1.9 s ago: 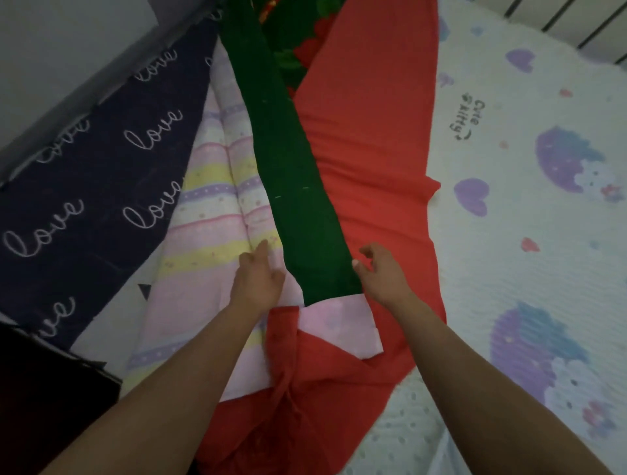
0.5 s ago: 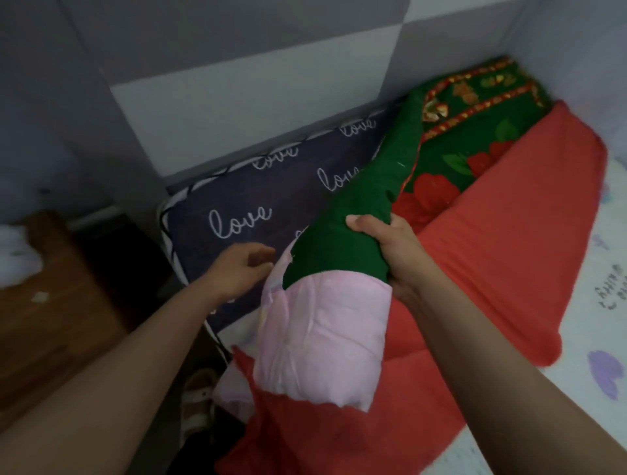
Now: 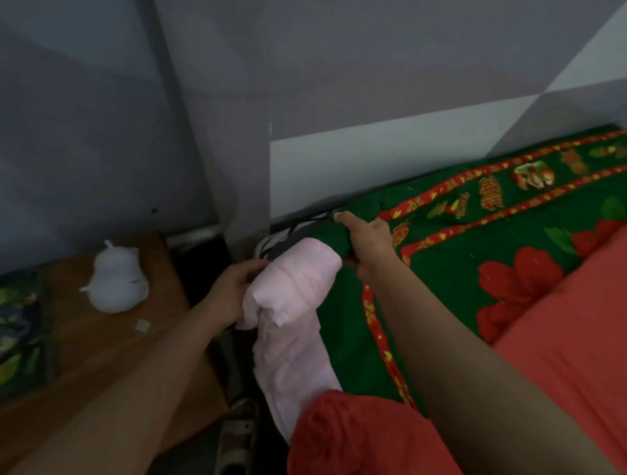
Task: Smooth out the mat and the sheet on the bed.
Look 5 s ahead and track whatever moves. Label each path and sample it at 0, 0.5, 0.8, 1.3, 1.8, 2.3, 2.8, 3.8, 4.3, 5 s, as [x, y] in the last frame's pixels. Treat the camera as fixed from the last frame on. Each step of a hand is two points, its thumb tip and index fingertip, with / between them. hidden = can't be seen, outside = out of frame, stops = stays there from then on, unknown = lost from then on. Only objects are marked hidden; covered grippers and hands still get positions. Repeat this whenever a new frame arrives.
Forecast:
green patterned quilted mat with pink border: [460, 255] [423, 248] [424, 244] [413, 289] [446, 236] [419, 252] [435, 259] [439, 277] [522, 162] [522, 162]
red sheet: [563, 353] [563, 353] [563, 353] [563, 353] [563, 353] [563, 353] [563, 353] [563, 353] [563, 353] [468, 405]
left hand: [256, 289]/[276, 274] [200, 241]/[206, 239] [253, 256]/[229, 246] [268, 258]/[261, 250] [217, 249]/[211, 254] [224, 258]/[223, 258] [243, 262]/[210, 261] [251, 285]/[200, 259] [361, 350]/[356, 307] [405, 419]/[421, 420]
right hand: [333, 216]/[343, 219] [326, 226]/[324, 214] [324, 222]/[312, 185] [354, 235]/[324, 201] [325, 225]/[327, 191] [301, 232]/[326, 203] [315, 241]/[330, 210] [300, 311]/[307, 271] [416, 337]/[413, 308] outside/[519, 458]

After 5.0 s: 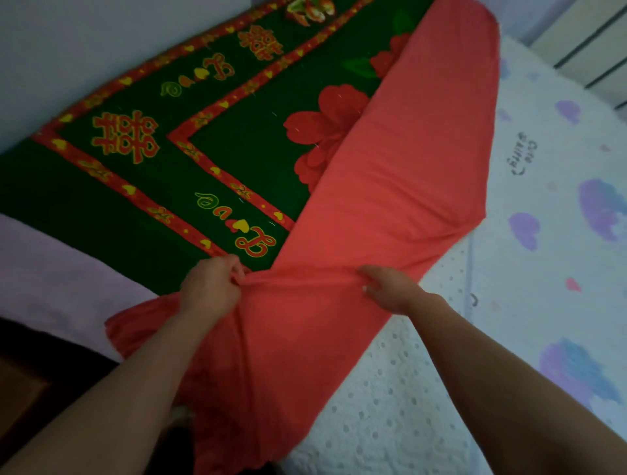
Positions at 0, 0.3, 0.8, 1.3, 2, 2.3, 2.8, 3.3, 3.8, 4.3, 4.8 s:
red sheet: [353, 255] [308, 255] [238, 243] [171, 186] [193, 215] [208, 213] [228, 220] [245, 227] [242, 198] stops
left hand: [228, 286]/[243, 279] [154, 276]/[170, 260] [20, 258]/[16, 244] outside outside outside outside [9, 218]/outside [45, 198]/[55, 162] [203, 160]/[215, 136] [246, 111]/[259, 93]
right hand: [364, 287]/[358, 264] [321, 250]/[323, 219] [237, 157]/[246, 154] [39, 72]/[39, 71] [38, 110]/[41, 99] [33, 129]/[47, 121] [65, 147]/[73, 122] [65, 147]/[73, 124] [181, 127]/[179, 109] [321, 131]/[319, 120] [343, 103]/[344, 97]

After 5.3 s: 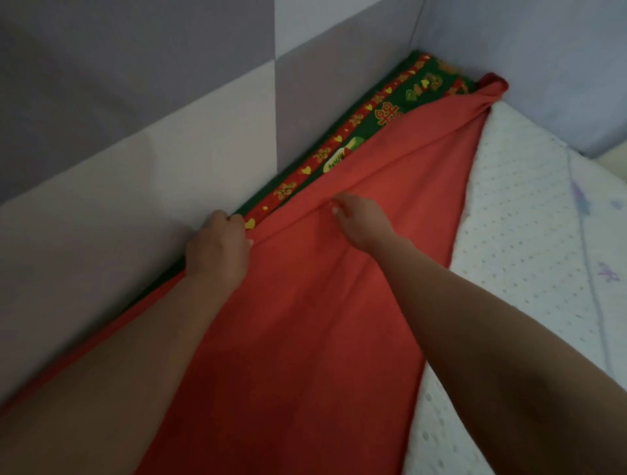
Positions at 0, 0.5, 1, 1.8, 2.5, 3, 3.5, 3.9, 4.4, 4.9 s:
red sheet: [313, 304] [318, 306] [324, 296] [313, 301] [352, 265] stops
left hand: [248, 234]/[235, 227] [232, 234]/[229, 234] [248, 253]/[243, 228] [257, 252]/[242, 216] [365, 357]/[366, 295] [437, 363]/[440, 301] [399, 221]/[403, 193] [370, 164]/[365, 141] [367, 171]/[364, 147] [365, 170]/[361, 149]
right hand: [336, 209]/[332, 202] [333, 170]/[329, 167] [287, 178]/[295, 168] [300, 216]/[298, 190] [434, 321]/[421, 274] [559, 355]/[526, 308] [494, 232]/[484, 216] [400, 175]/[411, 159] [394, 170]/[411, 150] [392, 171]/[409, 149]

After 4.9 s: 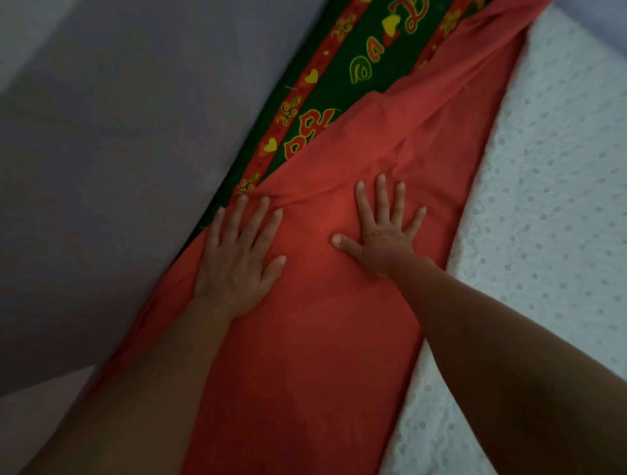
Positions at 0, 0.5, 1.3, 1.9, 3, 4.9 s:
red sheet: [318, 318] [315, 280] [330, 233] [340, 234] [386, 155] [402, 93]
left hand: [281, 256]/[273, 210] [257, 217]/[265, 191] [239, 199]/[233, 170] [270, 206]/[246, 148] [315, 110]/[337, 41] [311, 87]/[331, 51]
right hand: [331, 236]/[360, 182] [391, 121]/[387, 107] [318, 4]/[317, 4] [308, 97]/[287, 74] outside outside

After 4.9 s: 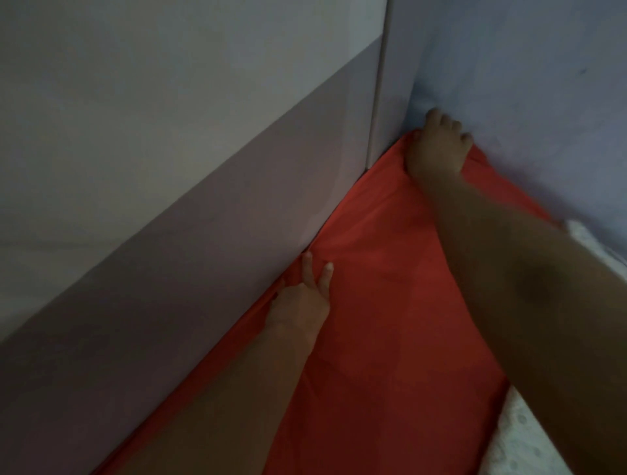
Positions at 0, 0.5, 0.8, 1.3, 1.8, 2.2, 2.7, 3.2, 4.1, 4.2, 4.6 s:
red sheet: [392, 328] [378, 333] [222, 473] stops
white kitty-print mat: [519, 441] [519, 441] [519, 441] [519, 441] [519, 441] [519, 441] [519, 441] [519, 441] [519, 441] [519, 441] outside
left hand: [298, 291]/[329, 255] [291, 305]/[328, 254] [296, 307]/[330, 254] [315, 375]/[334, 328] [375, 452]/[378, 395] [372, 450]/[378, 396] [374, 449]/[380, 395] outside/[373, 452] outside outside outside
right hand: [424, 135]/[434, 115] [395, 156]/[404, 144] [387, 192]/[401, 167] [438, 369]/[447, 331] [436, 462]/[457, 418] [434, 461]/[455, 416] [432, 460]/[455, 416] [438, 461]/[456, 416] outside outside outside

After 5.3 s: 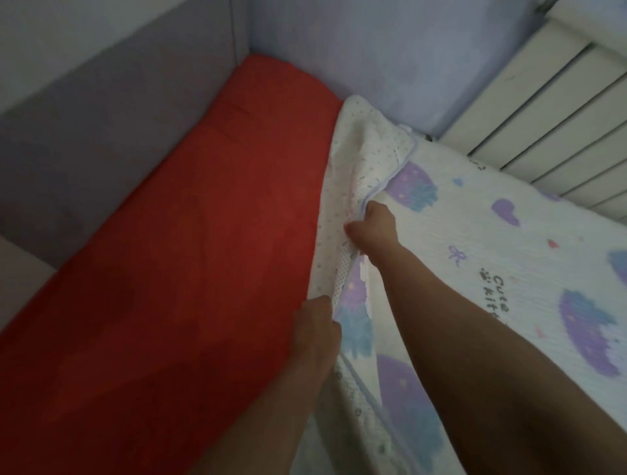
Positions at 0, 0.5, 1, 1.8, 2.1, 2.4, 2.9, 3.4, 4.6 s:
white kitty-print mat: [470, 279] [438, 288] [374, 280] [319, 284] [317, 283] [299, 272] [308, 271] [350, 268] [350, 268]
left hand: [326, 313]/[323, 307] [293, 391]/[288, 382] [147, 221]/[145, 214] [127, 227]/[147, 203] [141, 228]/[149, 214] [144, 229]/[150, 216] [138, 235]/[140, 224] [206, 195]/[212, 154] [240, 175]/[235, 168]
right hand: [349, 225]/[356, 221] [292, 236]/[295, 234] [238, 134]/[245, 136] [216, 174]/[220, 137] [226, 136]/[229, 138] [193, 146]/[208, 120] [204, 169]/[208, 135] [256, 202]/[273, 161] [262, 209]/[278, 174]

